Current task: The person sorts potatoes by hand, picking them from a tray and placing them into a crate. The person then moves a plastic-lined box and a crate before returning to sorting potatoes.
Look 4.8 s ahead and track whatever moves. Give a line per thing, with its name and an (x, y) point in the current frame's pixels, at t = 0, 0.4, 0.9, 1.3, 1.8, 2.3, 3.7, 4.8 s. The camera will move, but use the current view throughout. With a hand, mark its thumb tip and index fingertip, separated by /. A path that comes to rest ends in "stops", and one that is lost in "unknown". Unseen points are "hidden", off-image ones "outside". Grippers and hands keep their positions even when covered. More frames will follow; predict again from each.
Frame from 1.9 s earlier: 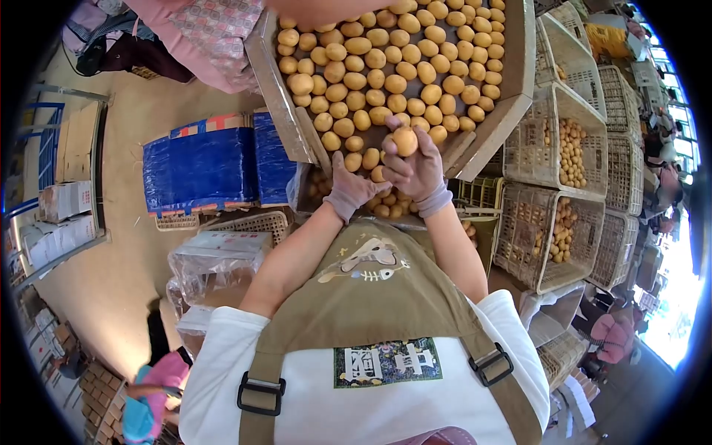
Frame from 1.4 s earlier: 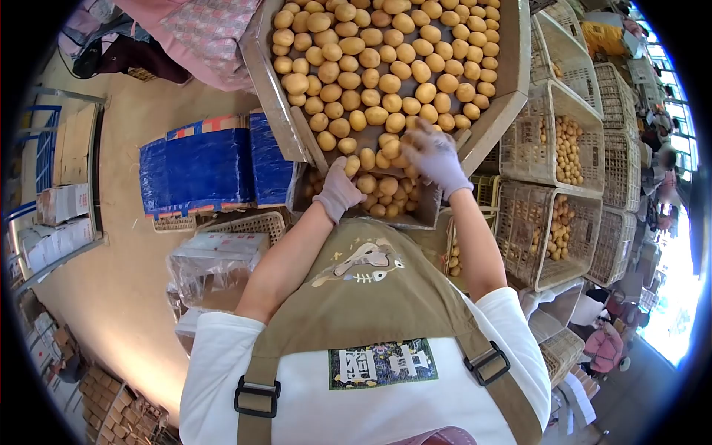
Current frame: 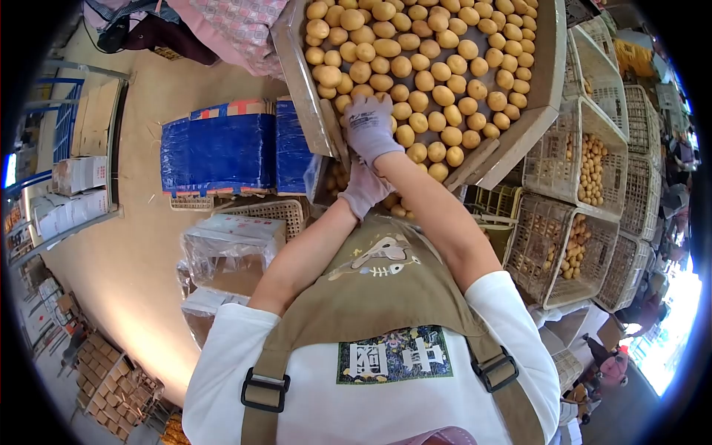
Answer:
right hand: (352, 123)/(356, 111) (426, 142)/(437, 124) (501, 156)/(511, 145) (436, 150)/(438, 141) (404, 141)/(411, 111) (403, 154)/(405, 128) (408, 161)/(406, 133) (425, 60)/(426, 43)

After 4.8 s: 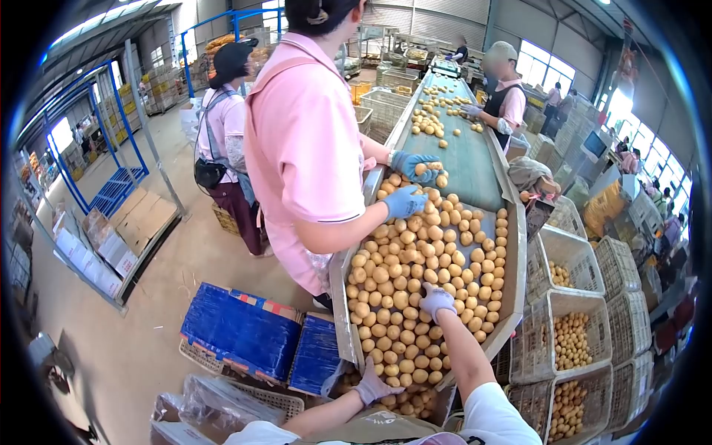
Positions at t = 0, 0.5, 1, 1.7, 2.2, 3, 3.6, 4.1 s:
large yellow potato: hidden hidden hidden (406, 365) (406, 365) (406, 365) (397, 361) (486, 419)
right hand: (424, 300)/(426, 288) (460, 315)/(456, 299) (501, 340)/(511, 321) (566, 400)/(563, 387) (556, 402)/(546, 389) (455, 348)/(453, 353) (394, 372)/(401, 356) (475, 422)/(487, 410)

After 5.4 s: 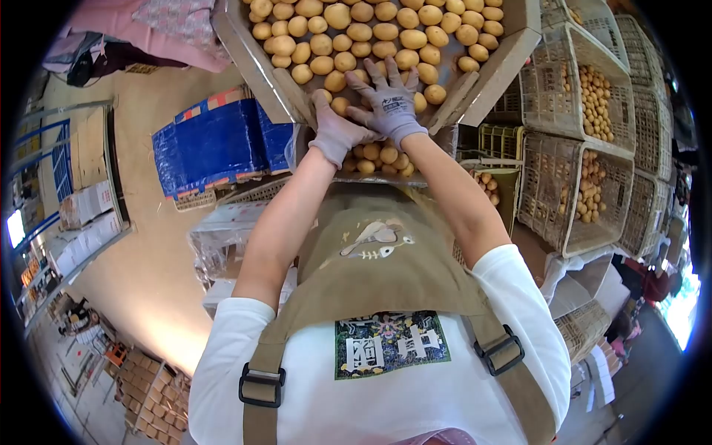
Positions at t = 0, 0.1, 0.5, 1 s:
left hand: (315, 90)/(359, 101) (316, 94)/(359, 96) (317, 100)/(359, 87) (277, 218)/(268, 210)

